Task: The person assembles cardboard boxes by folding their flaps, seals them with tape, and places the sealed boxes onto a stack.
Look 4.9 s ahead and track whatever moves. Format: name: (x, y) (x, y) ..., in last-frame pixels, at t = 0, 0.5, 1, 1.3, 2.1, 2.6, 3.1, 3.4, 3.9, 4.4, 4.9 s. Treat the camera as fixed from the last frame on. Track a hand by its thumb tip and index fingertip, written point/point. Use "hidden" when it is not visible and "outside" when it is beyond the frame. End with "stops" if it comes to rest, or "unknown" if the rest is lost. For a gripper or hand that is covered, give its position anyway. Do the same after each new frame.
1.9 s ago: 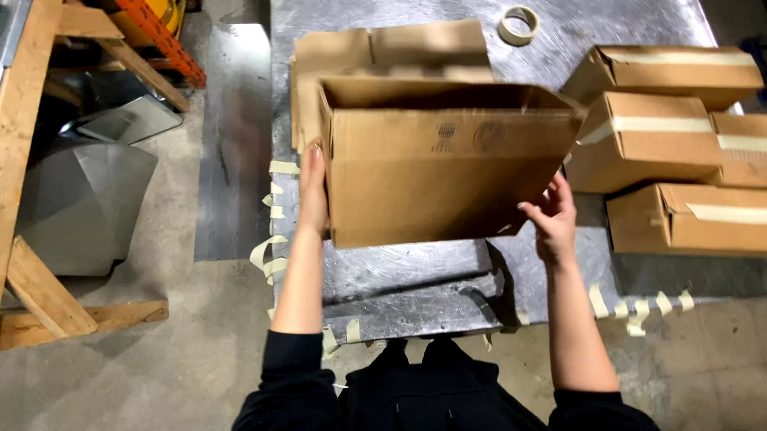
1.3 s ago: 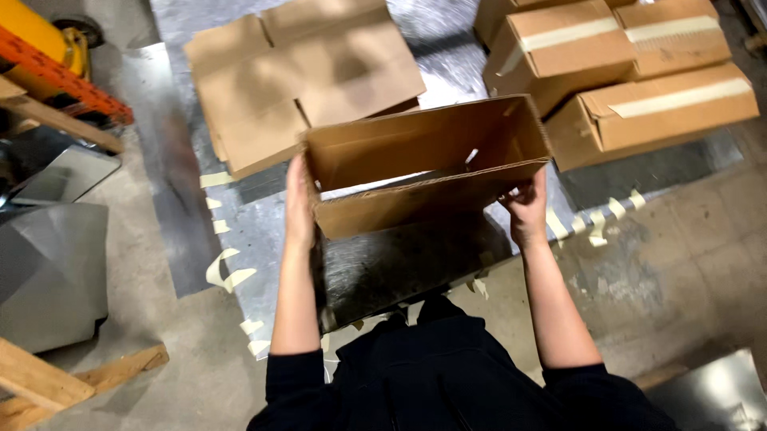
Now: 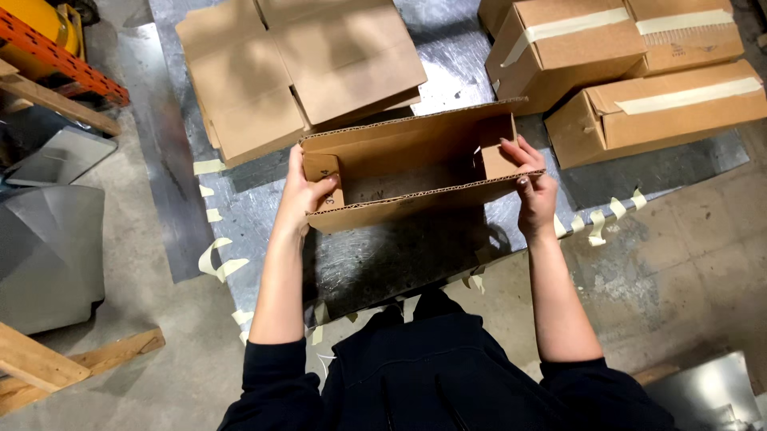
long brown cardboard box: (413, 168) (411, 168) (414, 171) (409, 170) (405, 174) (394, 166) (400, 160) stops
left hand: (341, 180)/(318, 143) (281, 142)/(291, 123) (420, 157)/(423, 124) (426, 178)/(423, 151) (424, 166)/(418, 144) (416, 163)/(419, 156) (415, 154)/(413, 151) stops
right hand: (519, 177)/(503, 182) (492, 158)/(520, 131) (492, 158)/(534, 118) (479, 153)/(483, 128) (460, 179)/(463, 150) (580, 232)/(590, 219) (551, 232)/(567, 228) (549, 229)/(564, 230) (558, 230)/(564, 234) (552, 224)/(549, 231) (553, 223)/(556, 228)

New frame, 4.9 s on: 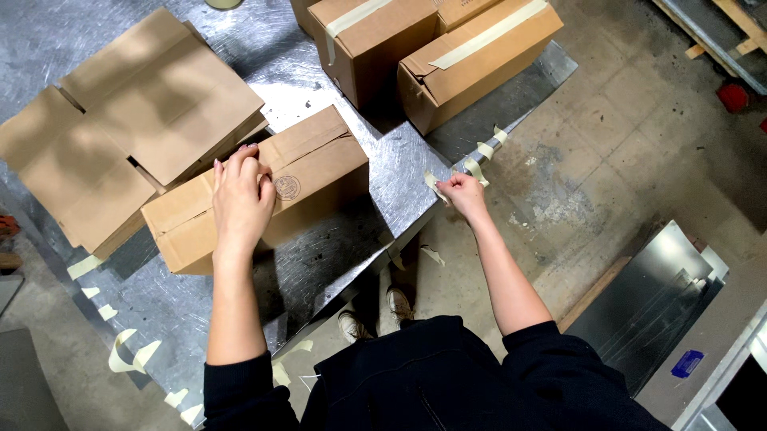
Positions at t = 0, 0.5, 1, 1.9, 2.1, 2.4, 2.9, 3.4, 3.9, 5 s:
long brown cardboard box: (258, 189) (255, 194) (264, 196) (264, 196) (264, 196) (264, 196) (264, 196) (264, 196) (264, 196) (268, 202)
masking tape strip: (435, 186) (310, 157) (217, 201) (232, 171) (227, 172) (228, 173) (225, 172) (224, 174) (203, 180) (256, 196)
twisted masking tape strip: (431, 189) (392, 207) (327, 237) (384, 214) (415, 179) (427, 178) (436, 180) stops
left hand: (266, 181)/(266, 177) (269, 189)/(278, 177) (245, 179)/(244, 189) (167, 179)/(179, 178) (164, 177)/(173, 175) (167, 176)/(178, 175) (169, 175)/(178, 175) (176, 177)/(177, 176) (181, 178)/(154, 182) (224, 197)/(198, 206)
right hand: (439, 186)/(444, 190) (341, 160)/(344, 155) (252, 185)/(249, 179) (383, 179)/(378, 173) (399, 141)/(396, 129) (438, 160)/(430, 137) (466, 160)/(459, 141) (443, 116)/(447, 102) (283, 156)/(282, 156) (302, 173)/(323, 159)

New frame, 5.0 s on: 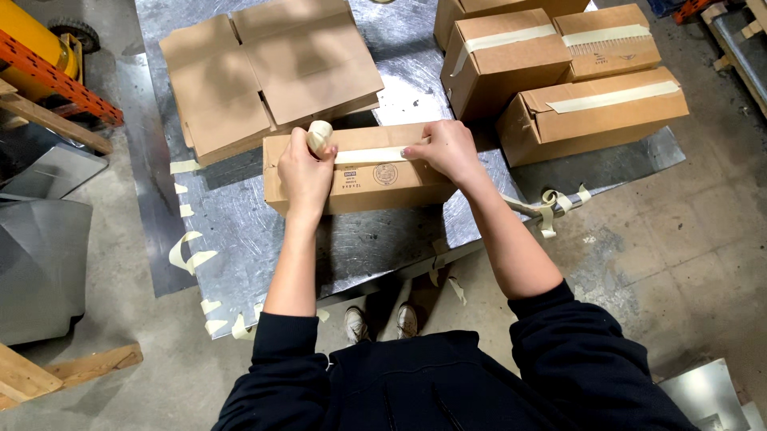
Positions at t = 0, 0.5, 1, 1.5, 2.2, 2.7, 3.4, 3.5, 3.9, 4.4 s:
long brown cardboard box: (363, 168) (363, 167) (359, 165) (360, 163) (363, 164) (358, 166) (343, 184) (340, 182) (335, 192) (334, 197)
masking tape strip: (363, 156) (364, 157) (341, 153) (358, 153) (364, 153) (352, 179) (349, 234) hidden hidden hidden
left hand: (331, 149)/(310, 148) (330, 160)/(299, 161) (379, 168)/(378, 149) (341, 165)/(334, 140) (271, 144)/(271, 154) (293, 168)/(246, 146) (255, 198)/(253, 194) (251, 198)/(251, 194) (216, 239)/(226, 227) (235, 246)/(241, 216)
right hand: (403, 153)/(424, 149) (407, 153)/(428, 145) (384, 145)/(372, 115) (371, 147)/(389, 119) (443, 128)/(444, 121) (435, 159)/(466, 118) (399, 160)/(414, 149) (396, 165)/(415, 145) (411, 193)/(433, 148) (411, 188)/(423, 168)

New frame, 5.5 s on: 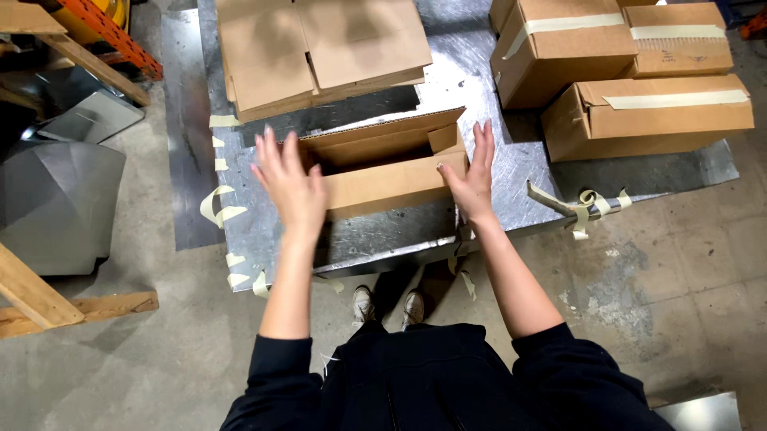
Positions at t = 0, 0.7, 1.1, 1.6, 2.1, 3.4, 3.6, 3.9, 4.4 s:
masking tape strip: (210, 201) (210, 201) (210, 201) (221, 191) (208, 195) (148, 190) (114, 160) (297, 105) (389, 139)
left hand: (316, 171)/(293, 134) (380, 179)/(377, 158) (216, 193)/(196, 180) (229, 196)/(208, 188) (181, 212)/(182, 205) (113, 188)/(110, 199) (131, 146)/(129, 156) (310, 94)/(304, 102) (347, 139)/(345, 139)
right hand: (441, 164)/(477, 122) (385, 171)/(379, 150) (386, 168)/(382, 146) (388, 160)/(385, 141) (390, 154)/(387, 137) (387, 153)/(387, 136) (382, 155)/(384, 135) (362, 168)/(375, 136) (370, 162)/(388, 140)

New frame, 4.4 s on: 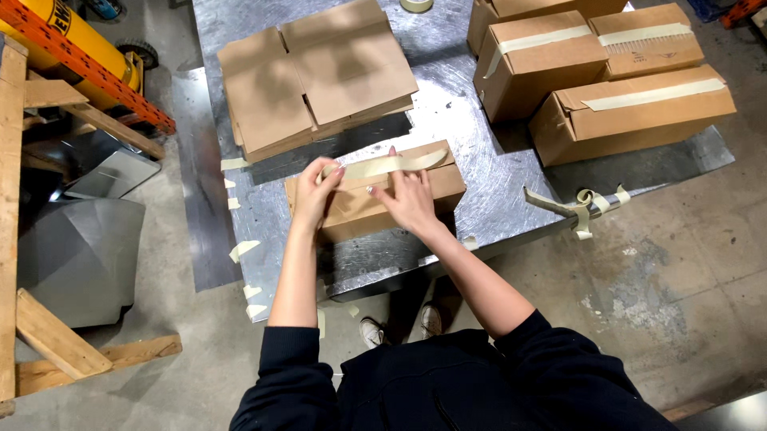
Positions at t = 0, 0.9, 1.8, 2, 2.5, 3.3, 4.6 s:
long brown cardboard box: (376, 192) (373, 189) (376, 190) (368, 192) (372, 192) (373, 192) (521, 73)
masking tape strip: (383, 165) (364, 186) (365, 185) (360, 188) (373, 187) (374, 186) (523, 71)
left hand: (344, 169)/(343, 169) (335, 191)/(322, 195) (342, 192)/(310, 181) (319, 196)/(284, 186) (300, 193)/(285, 188) (299, 193)/(293, 191) (420, 138)/(392, 96)
right hand: (367, 188)/(384, 166) (392, 175)/(400, 168) (393, 177)/(400, 153) (402, 174)/(422, 139) (445, 157)/(451, 151) (441, 158)/(450, 152) (642, 90)/(655, 69)

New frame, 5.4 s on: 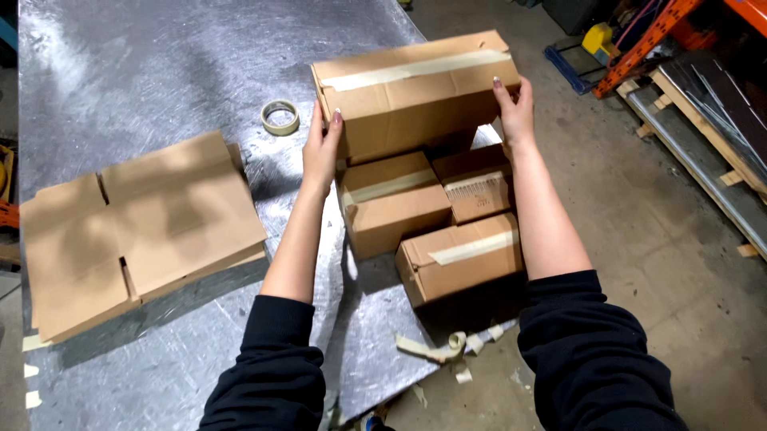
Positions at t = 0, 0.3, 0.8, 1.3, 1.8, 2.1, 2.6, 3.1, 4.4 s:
long brown cardboard box: (416, 96) (417, 100) (420, 105) (422, 110) (418, 96) (414, 98) (413, 96) (413, 97) (345, 138)
masking tape strip: (416, 69) (417, 80) (421, 92) (423, 101) (420, 80) (415, 81) (414, 83) (414, 84) (343, 117)
left hand: (337, 114)/(316, 101) (350, 119)/(327, 110) (344, 124)/(328, 115) (347, 128)/(326, 116) (340, 107)/(318, 92) (338, 112)/(319, 102) (357, 119)/(315, 98) (357, 127)/(314, 103) (45, 308)/(41, 299)
right hand: (497, 81)/(506, 75) (486, 87)/(500, 81) (493, 89)/(508, 82) (503, 92)/(522, 86) (493, 81)/(503, 70) (485, 90)/(493, 80) (484, 90)/(507, 81) (483, 92)/(505, 81) (231, 244)/(234, 213)

